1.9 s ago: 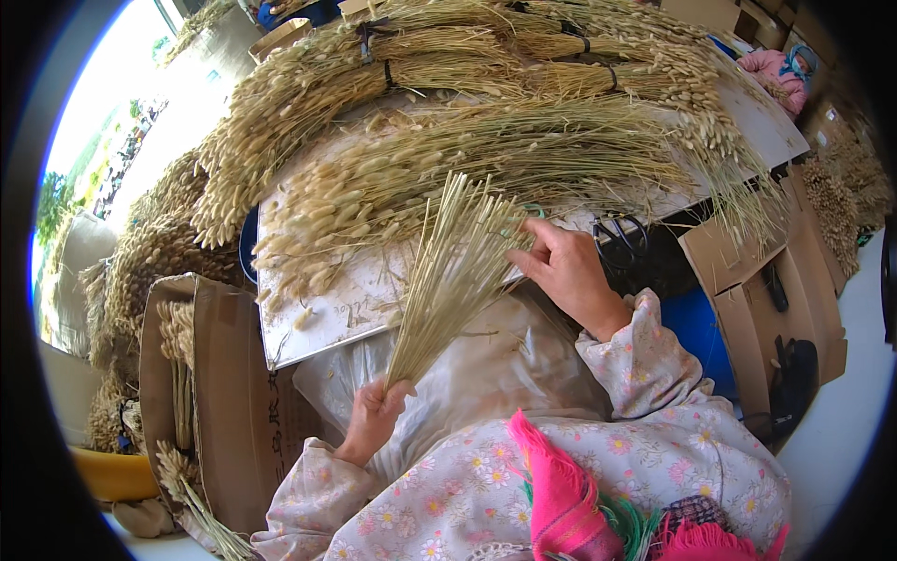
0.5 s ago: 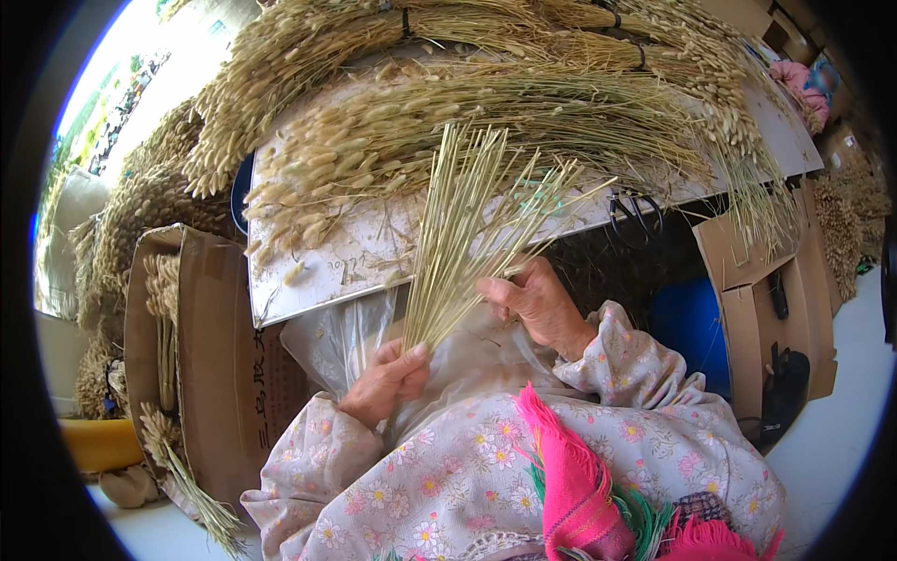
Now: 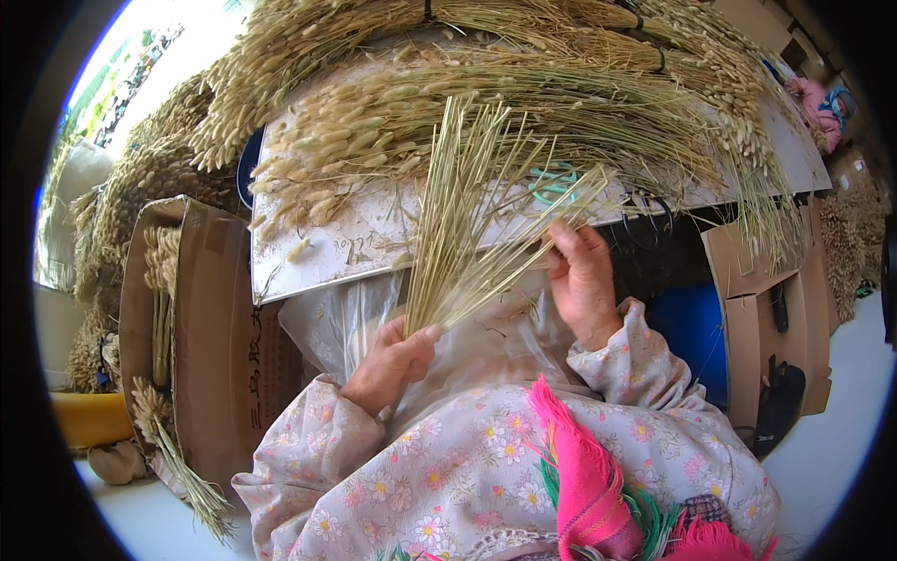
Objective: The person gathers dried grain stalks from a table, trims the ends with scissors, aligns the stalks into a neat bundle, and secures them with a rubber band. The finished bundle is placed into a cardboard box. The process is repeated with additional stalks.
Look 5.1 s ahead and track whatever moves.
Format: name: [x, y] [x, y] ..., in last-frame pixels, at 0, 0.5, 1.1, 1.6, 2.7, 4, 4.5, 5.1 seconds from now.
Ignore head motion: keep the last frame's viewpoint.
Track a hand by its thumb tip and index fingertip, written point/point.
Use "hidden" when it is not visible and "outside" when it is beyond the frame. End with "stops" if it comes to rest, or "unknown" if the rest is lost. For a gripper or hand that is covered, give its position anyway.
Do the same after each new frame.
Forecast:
left hand: [436, 328]/[423, 340] [440, 327]/[427, 340] [450, 329]/[451, 338] [428, 322]/[430, 339] [440, 329]/[434, 349] [434, 324]/[444, 341] [442, 329]/[454, 344] [439, 327]/[451, 343]
right hand: [557, 223]/[553, 226] [654, 185]/[667, 169] [482, 275]/[483, 275] [734, 219]/[672, 176] [517, 251]/[516, 245] [640, 190]/[628, 195] [481, 270]/[477, 266] [488, 271]/[480, 269]

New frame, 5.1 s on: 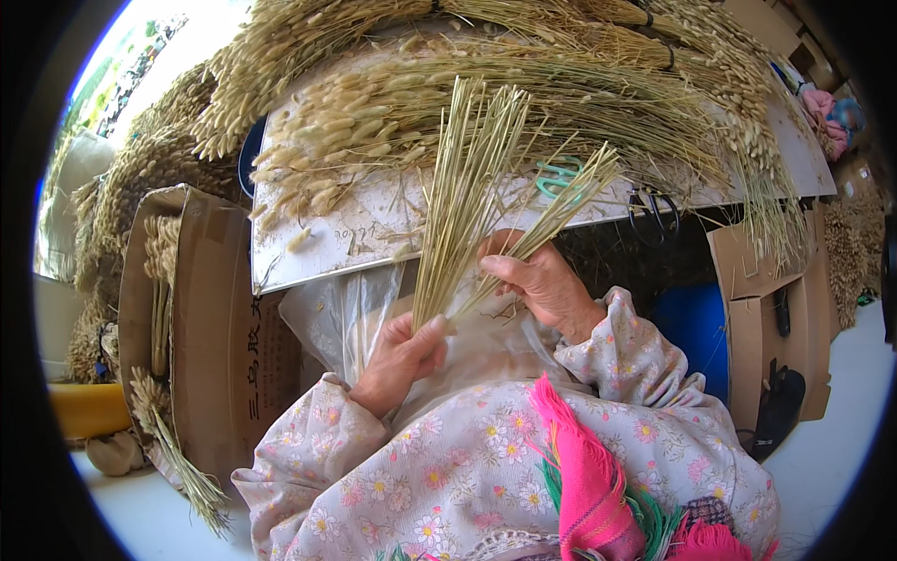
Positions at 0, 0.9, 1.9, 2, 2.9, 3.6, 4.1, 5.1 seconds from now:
bundle of dried bunny-tail grass stalks with a yellow band: [460, 231] [455, 227] [478, 236] [478, 236] [481, 238] [493, 249] [495, 244] [500, 239]
left hand: [441, 320]/[453, 337] [439, 319]/[449, 336] [446, 324]/[457, 346] [447, 324]/[457, 345] [448, 325]/[453, 350] [452, 332]/[459, 355] [454, 332]/[450, 361] [448, 331]/[446, 354]
right hand: [492, 264]/[484, 262] [605, 314]/[577, 280] [491, 259]/[487, 247] [494, 255]/[489, 244] [509, 245]/[500, 230] [608, 178]/[602, 164] [632, 187]/[635, 159] [670, 191]/[674, 175]

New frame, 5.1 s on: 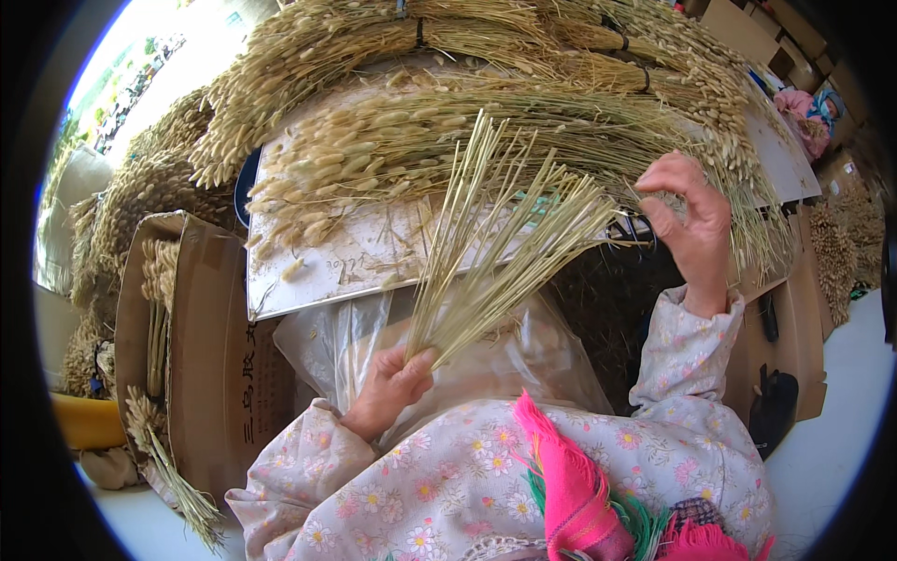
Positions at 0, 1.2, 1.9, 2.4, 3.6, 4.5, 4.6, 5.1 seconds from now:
bundle of dried bunny-tail grass stalks with a yellow band: [479, 266] [478, 275] [494, 292] [480, 278] [470, 273] [463, 266] stops
right hand: [635, 212]/[638, 196] [624, 193]/[621, 181] [529, 225]/[537, 208] [649, 190]/[648, 169] [472, 259]/[474, 272] [457, 298]/[460, 270] [452, 299]/[457, 282] [454, 291]/[450, 300]

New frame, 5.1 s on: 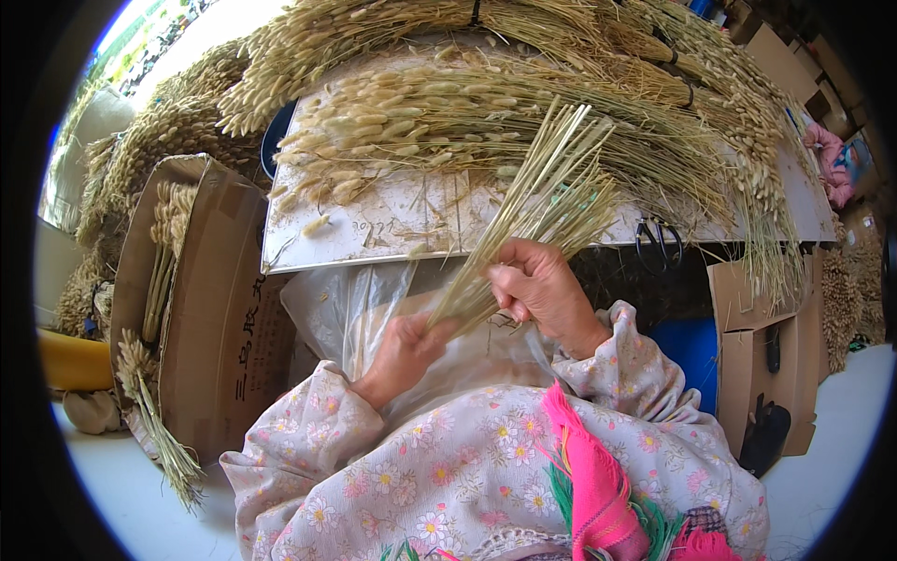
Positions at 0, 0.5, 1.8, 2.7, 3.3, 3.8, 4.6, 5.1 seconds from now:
bundle of dried bunny-tail grass stalks with a yellow band: [505, 245] [505, 260] [386, 313] [350, 317] [349, 318] [291, 155] [422, 67] [519, 197]
left hand: [454, 323]/[444, 347] [453, 328]/[441, 350] [369, 317]/[371, 298] [371, 316]/[379, 297] [351, 313]/[361, 296] [385, 247]/[404, 206] [410, 120]/[431, 135] [449, 288]/[463, 306]
right hand: [490, 268]/[484, 277] [580, 222]/[581, 213] [581, 265]/[580, 262] [426, 299]/[428, 304] [605, 229]/[597, 202] [410, 248]/[434, 247] [404, 211]/[396, 193] [455, 280]/[447, 274]

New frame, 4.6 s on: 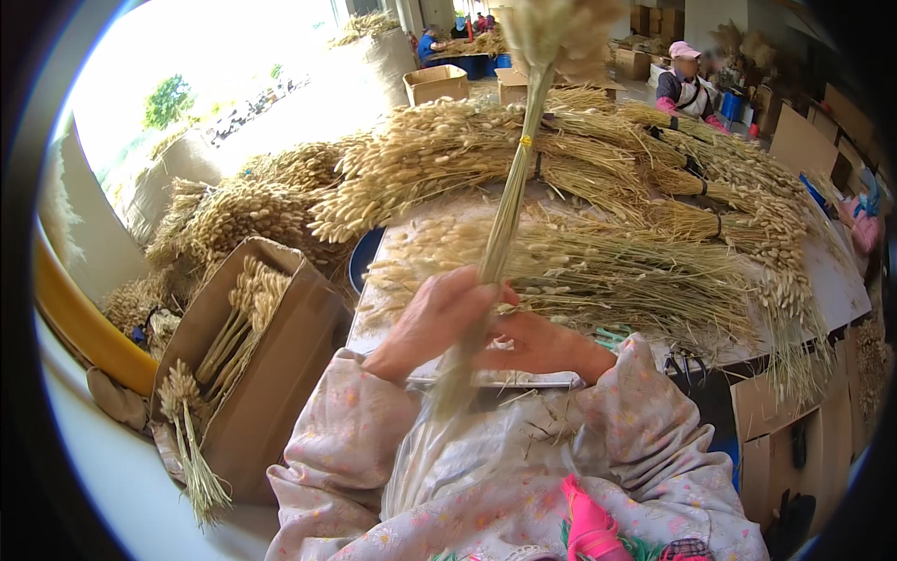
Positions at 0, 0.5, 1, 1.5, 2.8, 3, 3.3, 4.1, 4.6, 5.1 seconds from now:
bundle of dried bunny-tail grass stalks with a yellow band: [500, 245] [561, 345] [571, 342] [591, 316] [572, 386] [505, 341] [322, 348] [433, 302] [475, 319] [490, 319]
left hand: [491, 288]/[503, 297] [505, 406]/[513, 421] [511, 420]/[504, 447] [513, 428]/[504, 452] [514, 444]/[527, 462] [456, 417]/[465, 432] [336, 391]/[353, 403] [403, 388]/[401, 384] [446, 396]/[440, 364] [463, 390]/[471, 371]
right hand: [480, 350]/[474, 335] [511, 401]/[506, 397] [606, 303]/[573, 311] [594, 315]/[575, 333] [523, 435]/[515, 434] [518, 372]/[512, 373] [534, 330]/[532, 330] [527, 308]/[525, 302] [475, 354]/[468, 348] [488, 384]/[487, 374]

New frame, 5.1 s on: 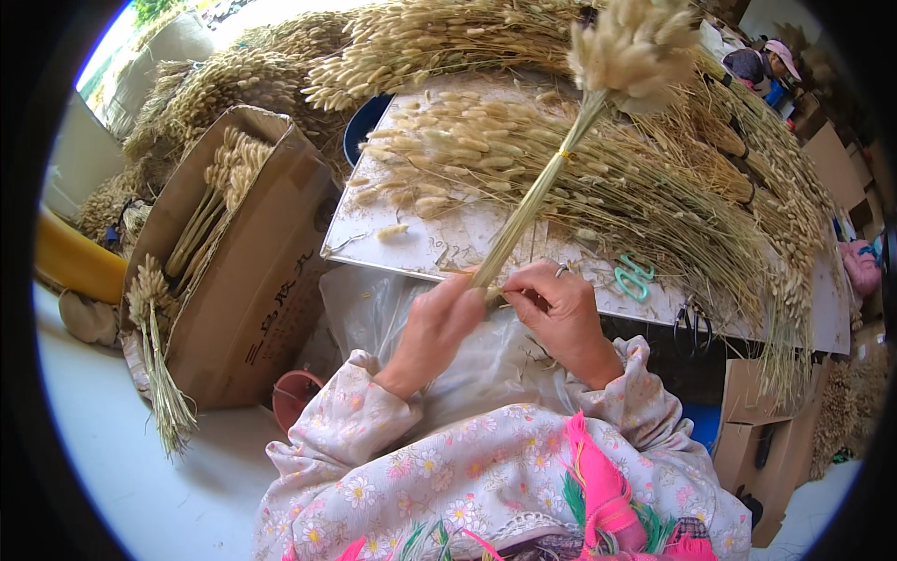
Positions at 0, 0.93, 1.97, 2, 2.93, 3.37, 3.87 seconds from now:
bundle of dried bunny-tail grass stalks with a yellow band: [521, 217] [533, 224] [389, 122] [369, 108] [442, 28] [495, 182] [497, 51]
left hand: [473, 300]/[485, 276] [487, 288]/[499, 290] [403, 188]/[413, 174] [401, 176]/[410, 160] outside [427, 67]/[467, 77] outside/[512, 23]
right hand: [507, 298]/[507, 285] [503, 310]/[499, 304] [444, 206]/[455, 211] [444, 188]/[454, 194] [548, 64]/[551, 62] [508, 160]/[507, 167] [533, 112]/[539, 114]

